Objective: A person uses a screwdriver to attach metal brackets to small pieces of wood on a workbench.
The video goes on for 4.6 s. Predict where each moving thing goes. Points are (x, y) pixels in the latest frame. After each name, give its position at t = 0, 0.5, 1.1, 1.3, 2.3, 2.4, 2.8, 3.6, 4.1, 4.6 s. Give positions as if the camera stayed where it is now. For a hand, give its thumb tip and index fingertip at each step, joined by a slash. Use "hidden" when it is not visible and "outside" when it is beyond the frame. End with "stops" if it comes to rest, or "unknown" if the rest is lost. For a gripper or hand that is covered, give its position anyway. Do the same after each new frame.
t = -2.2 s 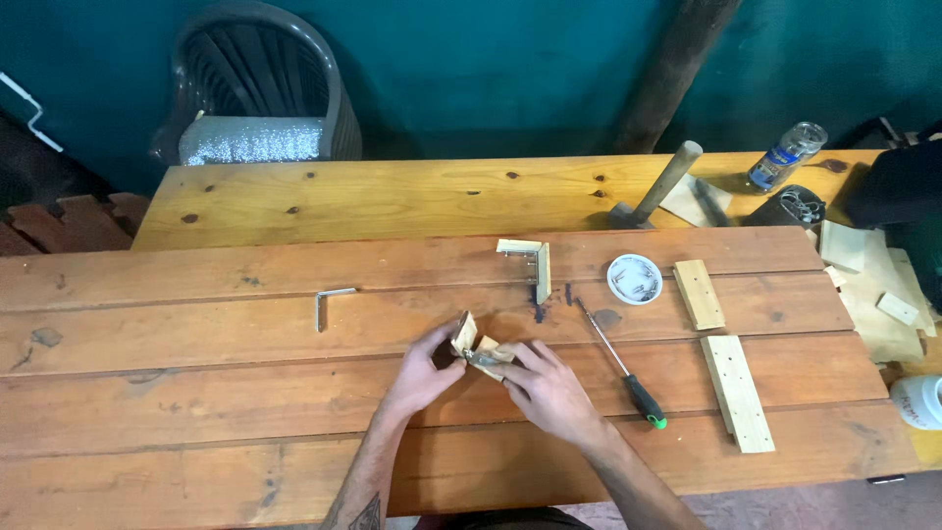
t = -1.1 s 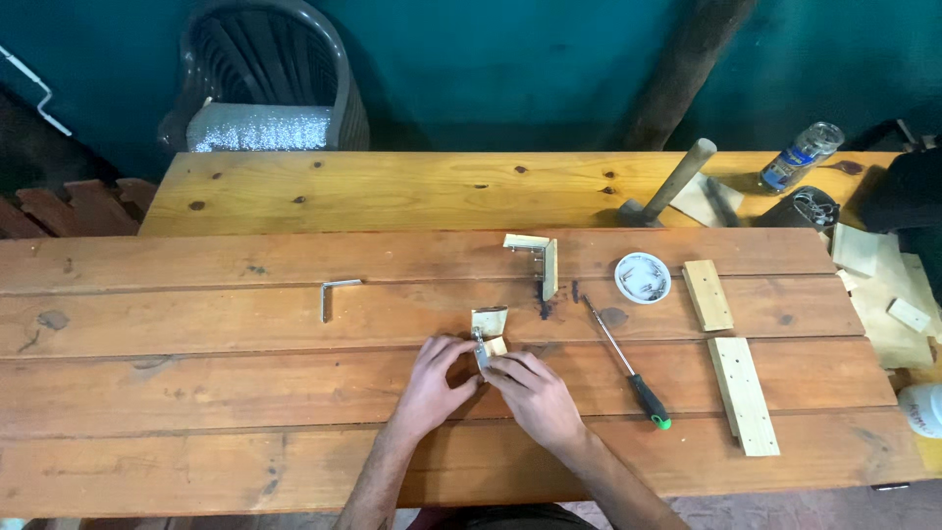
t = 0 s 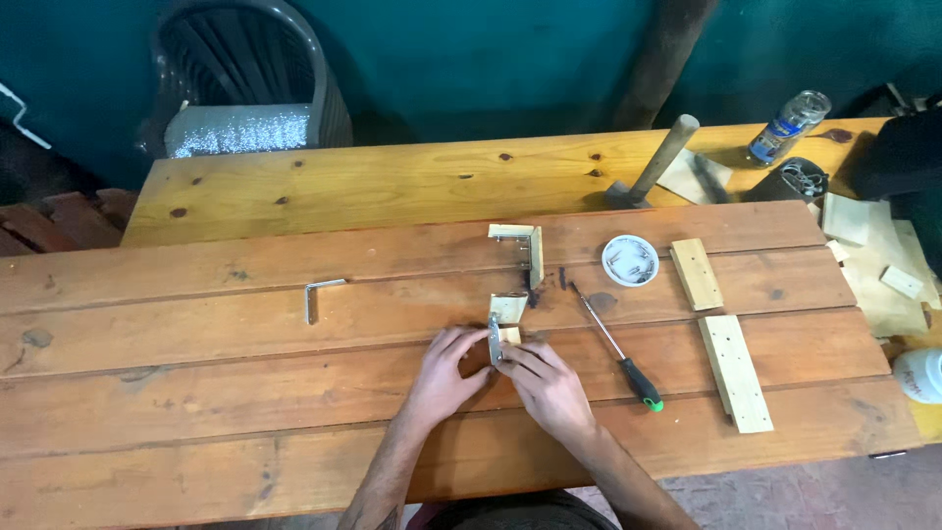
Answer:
small metal screw: hidden hidden hidden hidden hidden hidden hidden hidden (553, 306) (494, 328)
right hand: (512, 369)/(498, 364) (512, 367)/(496, 362) (513, 368)/(497, 361) (514, 367)/(498, 362) (506, 369)/(500, 363) (507, 369)/(501, 363) (614, 284)/(608, 279) (645, 270)/(644, 268) (562, 302)/(555, 295) (501, 338)/(496, 329)

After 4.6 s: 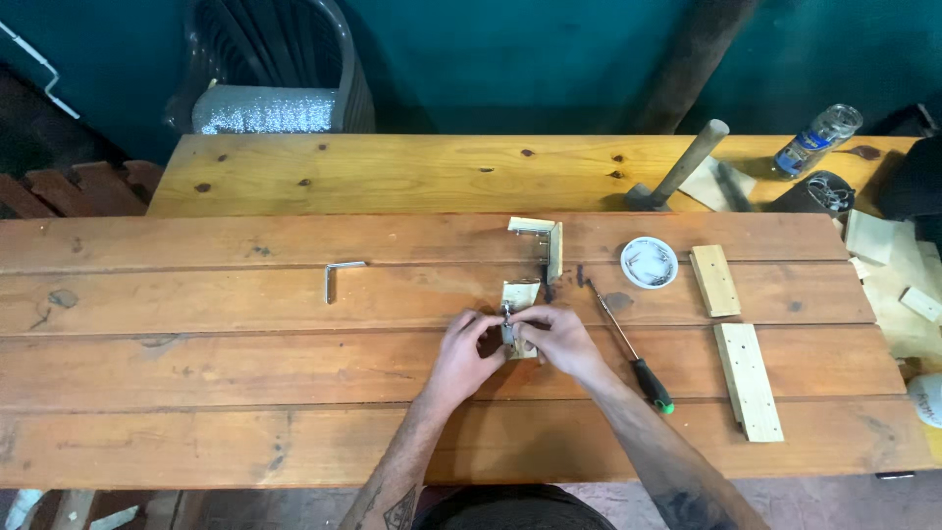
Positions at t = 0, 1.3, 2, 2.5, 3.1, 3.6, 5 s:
screwdriver with black and green handle: (636, 359) (636, 359) (662, 316) (545, 304) (533, 312) (530, 297) hidden
left hand: (506, 350)/(503, 322) (502, 330)/(501, 323) (501, 330)/(502, 327) (502, 331)/(501, 322) (501, 331)/(501, 324) (506, 334)/(501, 323) (504, 338)/(503, 323)
right hand: (514, 330)/(509, 322) (531, 319)/(530, 316) (663, 338)/(689, 312) (554, 313)/(567, 284) (544, 322)/(533, 294) (529, 310)/(538, 276) (501, 331)/(497, 312)

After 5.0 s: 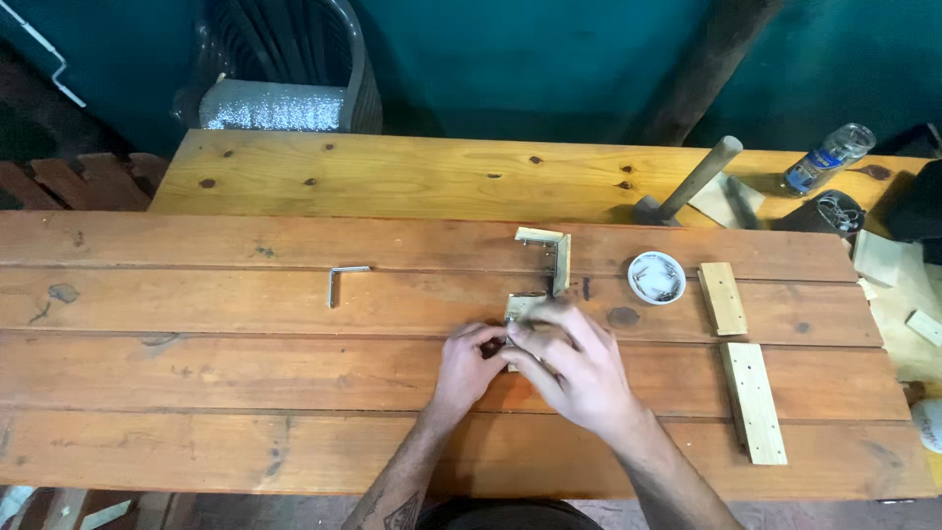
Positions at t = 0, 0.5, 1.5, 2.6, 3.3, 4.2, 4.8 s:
screwdriver with black and green handle: hidden (542, 319) (528, 313) (522, 309) hidden (508, 305) (504, 335)
right hand: (511, 346)/(508, 329) (524, 338)/(519, 323) (530, 323)/(531, 296) (513, 331)/(511, 324) (504, 338)/(505, 328) (505, 315)/(502, 302) (505, 343)/(505, 329)

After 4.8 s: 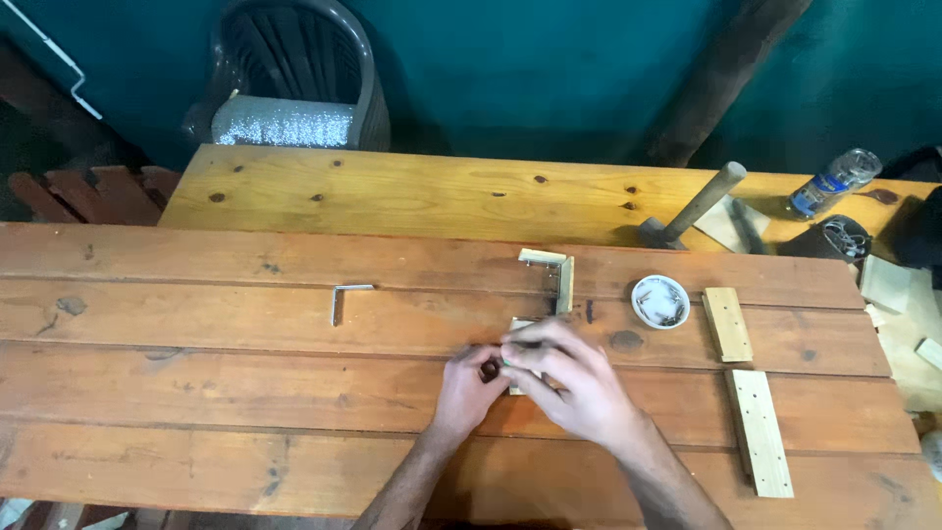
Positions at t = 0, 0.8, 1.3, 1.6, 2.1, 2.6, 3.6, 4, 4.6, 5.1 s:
small wood piece with metal bracket attached: (520, 325) (518, 345) (517, 357) (514, 363) (519, 332) (515, 342) (516, 329) (511, 329) (524, 343) (527, 343)
screwdriver with black and green handle: (506, 364) (509, 340) (513, 335) (511, 349) (523, 349) (517, 349) (636, 386) (688, 395) (693, 378) (655, 388)
right hand: (507, 373)/(508, 359) (510, 352)/(496, 333) (505, 345)/(504, 323) (520, 354)/(504, 342) (507, 357)/(531, 347) (523, 357)/(511, 341) (652, 365)/(693, 367) (727, 371)/(759, 380) (716, 399)/(753, 409) (657, 405)/(666, 392)

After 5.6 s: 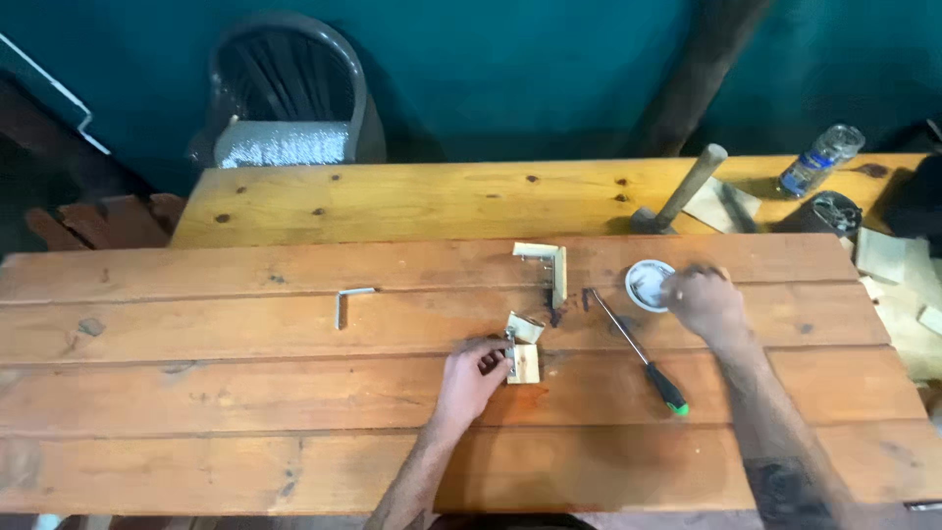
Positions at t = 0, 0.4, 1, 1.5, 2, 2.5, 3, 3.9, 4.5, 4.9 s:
screwdriver with black and green handle: (648, 364) (648, 364) (648, 364) (648, 364) (648, 364) (644, 366) (705, 302) (520, 348) (514, 343) (514, 356)
left hand: (509, 362)/(509, 348) (509, 361)/(509, 347) (506, 359)/(507, 346) (503, 362)/(501, 355) (506, 372)/(503, 368) stops
right hand: (669, 293)/(666, 290) (635, 302)/(630, 303) (517, 372)/(509, 368) (509, 374)/(511, 371) (509, 370)/(512, 369) (635, 378)/(652, 349) (684, 310)/(720, 268) (539, 356)/(507, 323) (517, 354)/(517, 325) (492, 369)/(517, 352)

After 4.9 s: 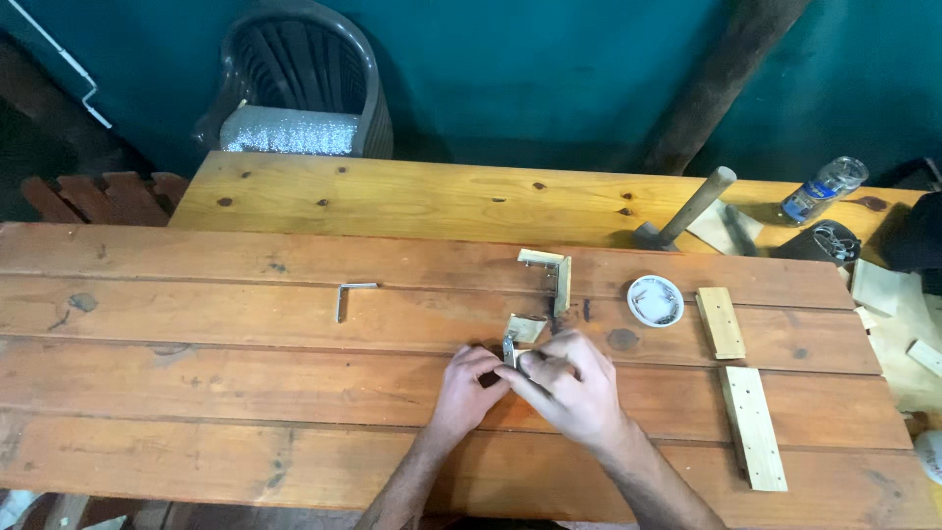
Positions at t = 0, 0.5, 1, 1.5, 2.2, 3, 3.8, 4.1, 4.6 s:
small square wood block: (523, 358) (524, 358) (520, 378) (523, 364) (525, 360) (525, 357) (527, 361) (524, 354) (528, 361)
screwdriver with black and green handle: (527, 362) (528, 372) (524, 375) (539, 357) (536, 377) (530, 372) (523, 391) (512, 379) (522, 394)
right hand: (503, 374)/(530, 358) (509, 383)/(533, 372) (535, 386)/(519, 371) (517, 374)/(553, 356) (533, 397)/(544, 384) (512, 397)/(520, 379) (501, 405)/(521, 392) (520, 397)/(510, 373) (510, 409)/(532, 389)

